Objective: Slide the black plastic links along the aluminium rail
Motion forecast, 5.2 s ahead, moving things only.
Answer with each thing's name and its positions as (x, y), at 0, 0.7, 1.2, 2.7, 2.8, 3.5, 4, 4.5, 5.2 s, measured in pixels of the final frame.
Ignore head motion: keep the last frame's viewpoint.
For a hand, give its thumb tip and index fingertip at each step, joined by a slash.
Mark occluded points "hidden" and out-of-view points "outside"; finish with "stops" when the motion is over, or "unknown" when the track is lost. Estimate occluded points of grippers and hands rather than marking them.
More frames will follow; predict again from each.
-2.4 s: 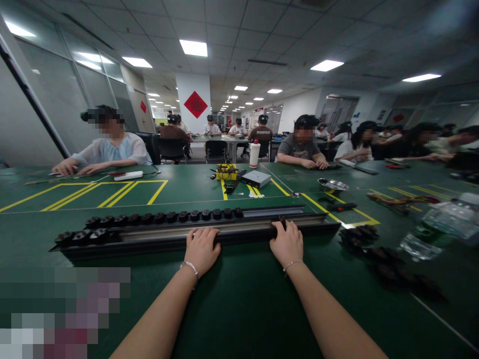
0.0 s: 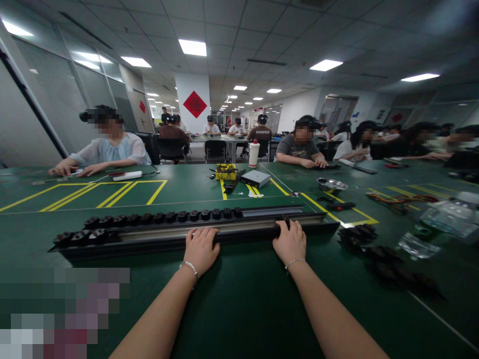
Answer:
right hand: (280, 237)/(278, 224) (282, 237)/(279, 224) (282, 238)/(279, 224) (284, 237)/(281, 223) (284, 237)/(281, 224) (285, 237)/(283, 223) (286, 237)/(284, 223) (289, 238)/(284, 223) (292, 237)/(285, 223)

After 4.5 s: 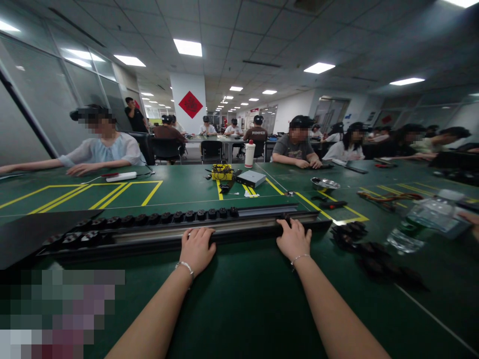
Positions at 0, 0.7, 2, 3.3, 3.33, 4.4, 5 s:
black plastic link: (287, 220) (289, 220) (291, 219) (297, 219) stops
right hand: (283, 236)/(279, 221) (286, 235)/(280, 221) (288, 234)/(283, 221) (291, 233)/(288, 220) stops

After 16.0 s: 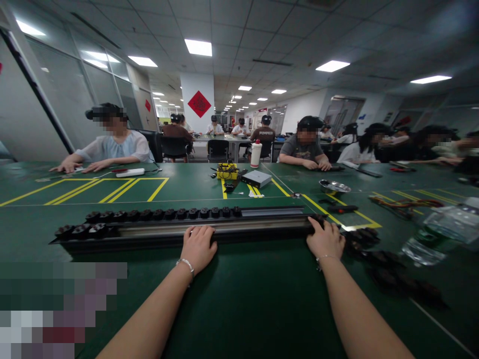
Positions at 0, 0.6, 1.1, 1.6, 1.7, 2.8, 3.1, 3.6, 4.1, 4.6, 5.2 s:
black plastic link: (320, 221) (322, 220) (323, 220) (326, 222) (327, 221) (327, 221) (327, 220) (327, 221) (329, 221) stops
right hand: (312, 232)/(311, 219) (314, 233)/(313, 219) (316, 233)/(314, 219) (318, 232)/(316, 219) (319, 233)/(317, 219) (319, 234)/(318, 218) (319, 234)/(318, 218) (320, 233)/(318, 218) (324, 232)/(319, 218) stops

